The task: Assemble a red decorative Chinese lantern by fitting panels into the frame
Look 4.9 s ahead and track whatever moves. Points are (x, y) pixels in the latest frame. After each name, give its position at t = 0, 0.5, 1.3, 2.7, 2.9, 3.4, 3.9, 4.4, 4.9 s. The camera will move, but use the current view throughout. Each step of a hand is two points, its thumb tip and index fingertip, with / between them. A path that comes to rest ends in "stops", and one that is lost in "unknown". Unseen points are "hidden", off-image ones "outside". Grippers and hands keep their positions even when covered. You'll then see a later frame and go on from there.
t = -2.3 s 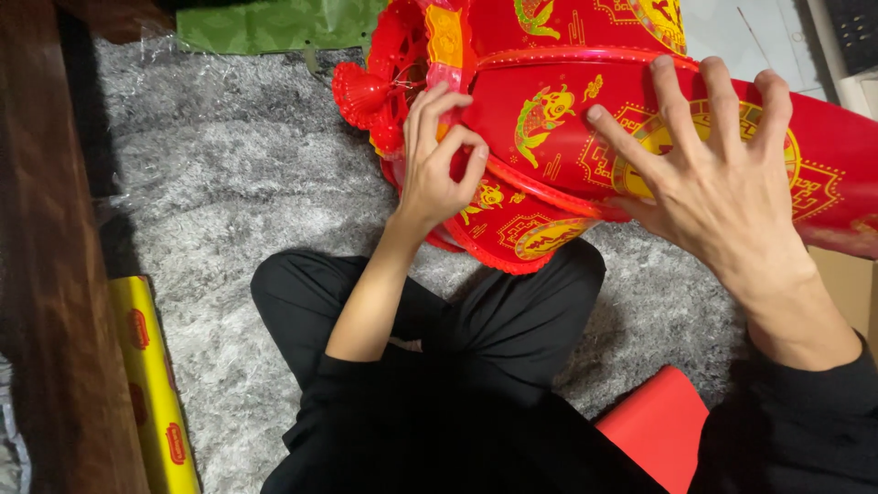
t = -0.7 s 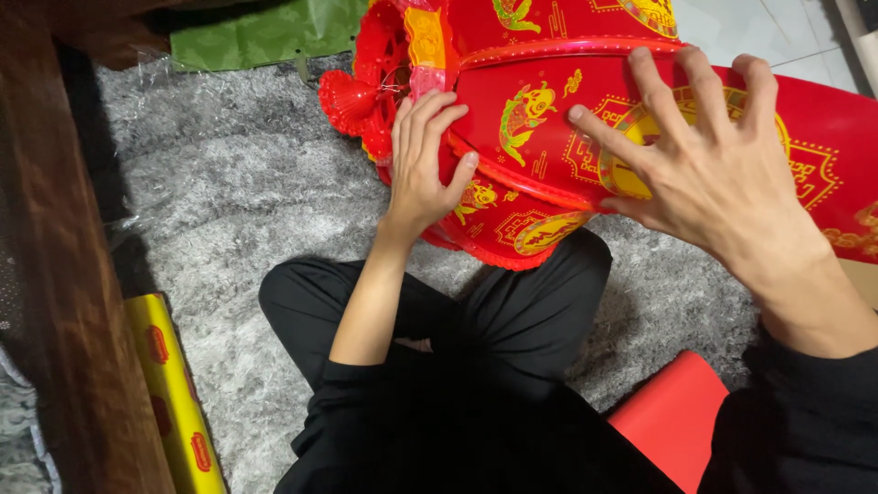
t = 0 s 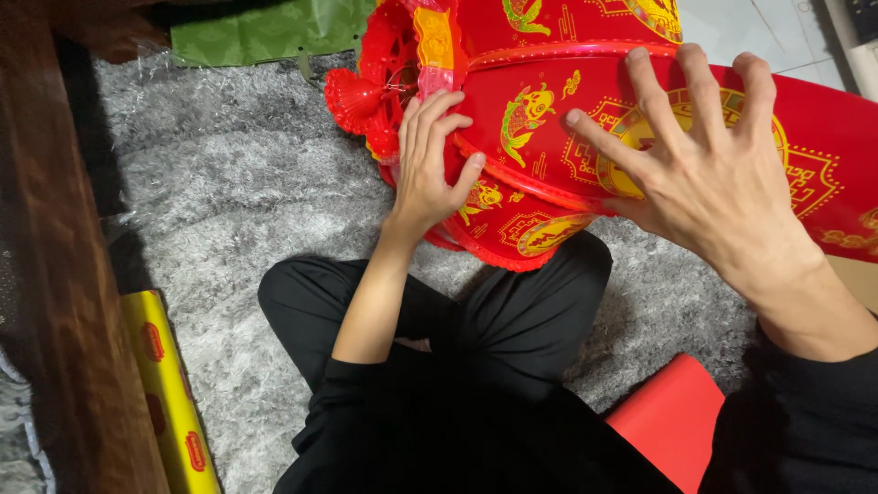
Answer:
red Chinese lantern frame: (527, 93) (528, 94) (538, 95) (542, 100) (542, 99) (544, 98) (542, 97) (537, 97) (521, 101)
red lantern panel with gold print: (691, 151) (692, 151) (694, 149) (673, 156) (671, 155) (656, 149) (645, 145) (638, 144) (615, 148)
left hand: (482, 153)/(468, 122) (481, 154)/(469, 118) (577, 62)/(607, 35) (599, 67)/(619, 71) (601, 71)/(613, 68) (605, 69)/(619, 69) (609, 71)/(600, 72) (577, 68)/(606, 70) (498, 77)/(569, 69)
right hand: (605, 188)/(576, 98) (616, 202)/(581, 95) (611, 193)/(592, 87) (602, 211)/(623, 61) (598, 205)/(630, 54) (623, 194)/(630, 61) (606, 189)/(644, 47) (597, 190)/(629, 52) (560, 166)/(600, 58)

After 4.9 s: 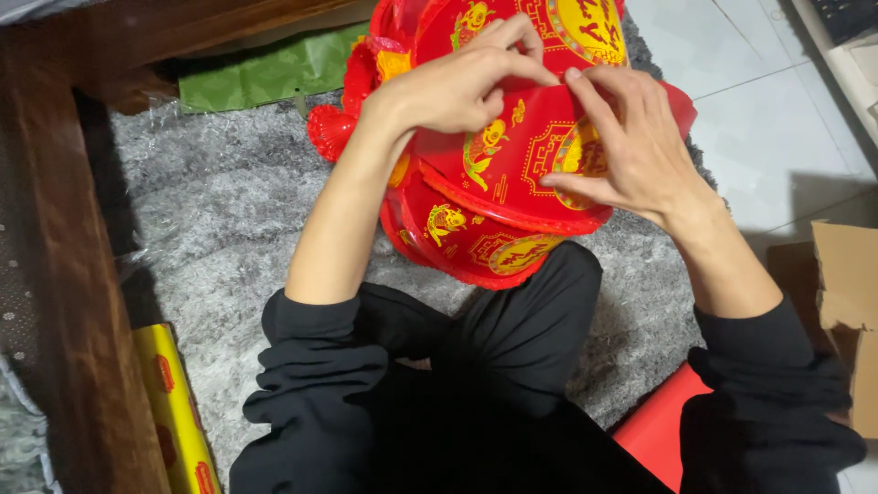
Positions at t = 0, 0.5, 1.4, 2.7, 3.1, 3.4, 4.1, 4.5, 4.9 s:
red Chinese lantern frame: (505, 117) (496, 115) (493, 114) stops
red lantern panel with gold print: (593, 158) (588, 158) (583, 156) (573, 155) (567, 157) (569, 158) (563, 163) stops
left hand: (483, 95)/(546, 87) (454, 100)/(457, 80) (468, 107)/(486, 92) (455, 112)/(484, 95) (455, 106)/(482, 98) (449, 115)/(482, 98) (451, 107)/(499, 95) (448, 119)/(503, 99) (455, 110)/(498, 94)
right hand: (544, 176)/(574, 77) (544, 177)/(574, 74) (533, 172)/(565, 73) (510, 185)/(554, 79) (504, 186)/(539, 89) (503, 182)/(543, 90) (499, 186)/(538, 96) stops

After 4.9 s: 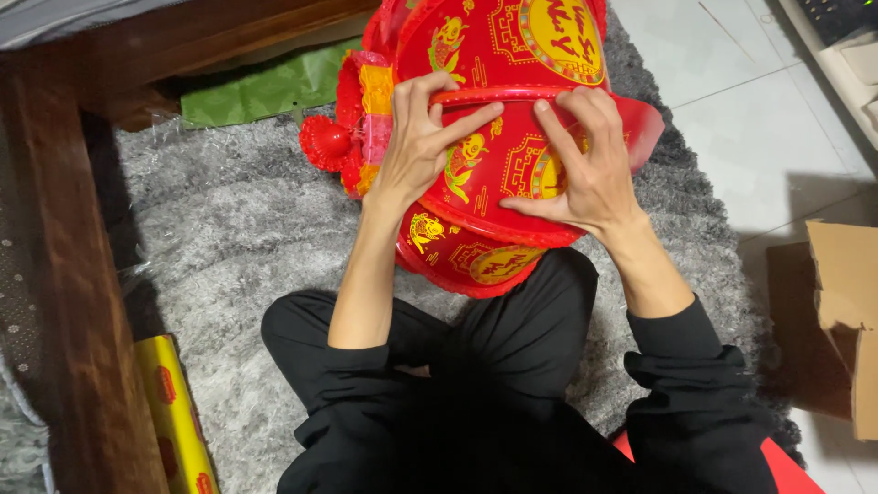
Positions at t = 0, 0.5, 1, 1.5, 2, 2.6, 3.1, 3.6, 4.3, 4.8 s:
red lantern panel with gold print: (562, 170) (562, 171) (563, 173) (562, 172) (559, 170) (558, 166) (555, 166) (554, 164) (549, 166) (529, 171)
left hand: (457, 121)/(499, 104) (445, 117)/(489, 107) (445, 118)/(491, 107) (440, 122)/(486, 107) (406, 123)/(407, 102) (416, 153)/(412, 137) (419, 158)/(408, 133) (422, 160)/(416, 133) (456, 150)/(451, 110) (469, 120)/(469, 78)
right hand: (499, 196)/(538, 105) (503, 188)/(547, 109) (505, 177)/(545, 111) (503, 176)/(539, 112) (507, 175)/(544, 109) (509, 171)/(547, 103) (499, 165)/(534, 100) (503, 164)/(537, 99) (498, 171)/(526, 106) (473, 177)/(498, 113)

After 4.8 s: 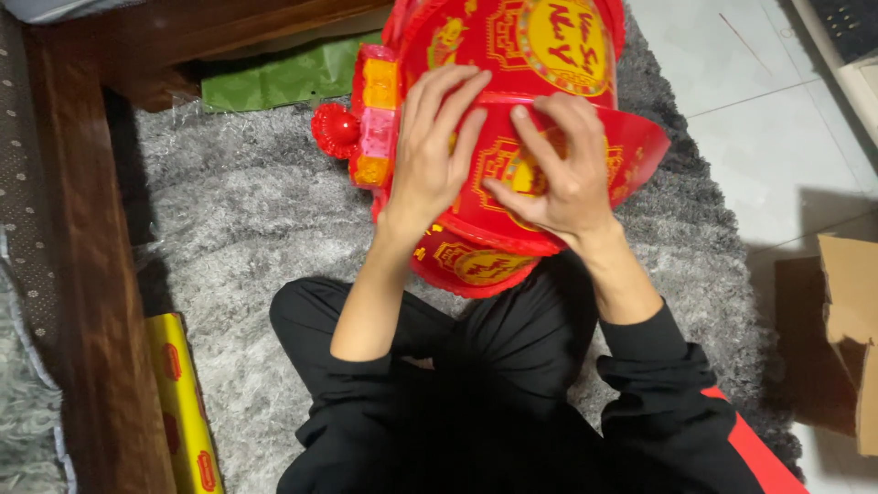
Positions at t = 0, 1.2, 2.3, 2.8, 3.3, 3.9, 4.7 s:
red Chinese lantern frame: (494, 126) (511, 132) (529, 142) (525, 147) (525, 146) (528, 140) (536, 137)
red lantern panel with gold print: (540, 172) (478, 181) (490, 183) (483, 180) (476, 178) (503, 185) (528, 192)
left hand: (484, 117)/(487, 76) (407, 111)/(413, 99) (513, 151)/(503, 97) (563, 201)/(507, 90) (559, 199)/(505, 91) (568, 206)/(520, 97) (539, 166)/(530, 105)
right hand: (484, 174)/(513, 112) (595, 180)/(607, 129) (593, 175)/(617, 124) (600, 170)/(618, 117) (619, 164)/(617, 138) (660, 98)/(644, 90) (568, 163)/(587, 113)

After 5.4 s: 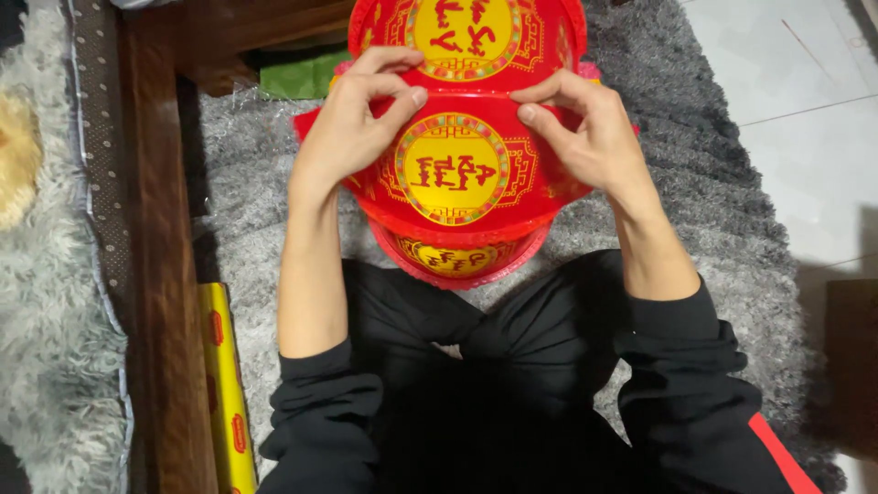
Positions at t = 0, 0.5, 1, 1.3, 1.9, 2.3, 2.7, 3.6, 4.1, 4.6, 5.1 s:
red Chinese lantern frame: (464, 113) (462, 106) (457, 107) (460, 110) (458, 105) (458, 104) (462, 105) (472, 105) (472, 104) (511, 107) (521, 136)
red lantern panel with gold print: (453, 169) (461, 153) (456, 159) (468, 155) (469, 173) (466, 161) (475, 155) (475, 185) (462, 169) (523, 170) (595, 172)
left hand: (419, 99)/(416, 110) (424, 89)/(420, 97) (435, 72)/(410, 101) (435, 82)/(418, 100) (436, 98)/(420, 117) (432, 85)/(403, 94) (471, 232)/(432, 135) (432, 254)/(446, 132) (418, 231)/(444, 116) (485, 217)/(477, 115) (496, 98)/(488, 80)
right hand: (521, 116)/(519, 101) (534, 94)/(533, 89) (528, 101)/(529, 90) (537, 93)/(534, 78) (533, 109)/(533, 97) (531, 98)/(538, 84) (553, 97)/(563, 79) (533, 221)/(527, 110) (536, 267)/(515, 141) (513, 219)/(523, 116) (565, 197)/(598, 124)

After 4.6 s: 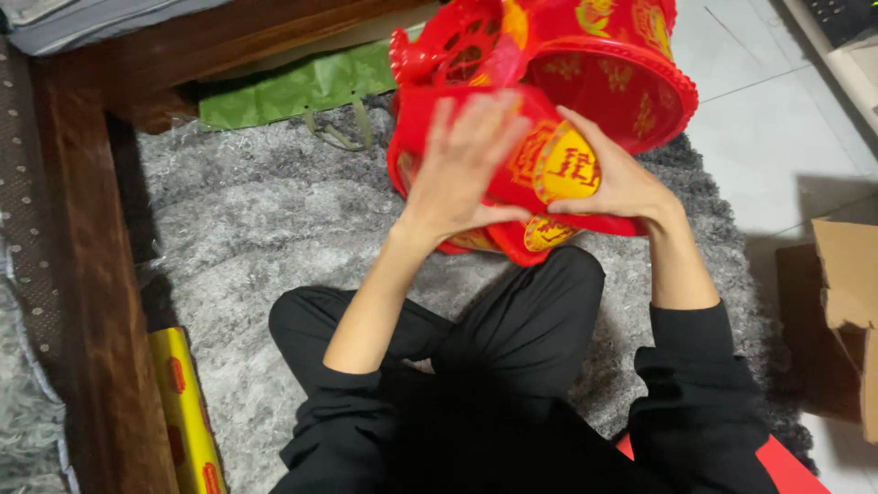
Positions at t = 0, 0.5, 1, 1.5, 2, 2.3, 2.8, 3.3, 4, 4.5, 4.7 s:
red Chinese lantern frame: (535, 103) (538, 131) (439, 124) (399, 128) (388, 130) (384, 133) (388, 125) (400, 121) (399, 134) stops
red lantern panel with gold print: (565, 165) (635, 162) (650, 168) (588, 225) (554, 223) (533, 241) (546, 271) (519, 277) (514, 269) (507, 257) (505, 256)
left hand: (532, 215)/(524, 114) (526, 95)/(514, 77) (446, 81)/(438, 56) (440, 112)/(433, 87) (471, 157)/(448, 125) (466, 161)/(444, 128) (447, 162)/(435, 113) (418, 130)/(422, 91) (464, 267)/(460, 271) (453, 253)/(465, 253) (453, 253)/(465, 253)
right hand: (558, 214)/(562, 111) (607, 188)/(634, 115) (622, 209)/(664, 106) (580, 253)/(583, 185) (538, 261)/(544, 180) (541, 219)/(539, 181) (550, 219)/(536, 213) (532, 227)/(519, 219) (525, 220)/(516, 215) (514, 206)/(509, 203) (515, 207)/(510, 205)

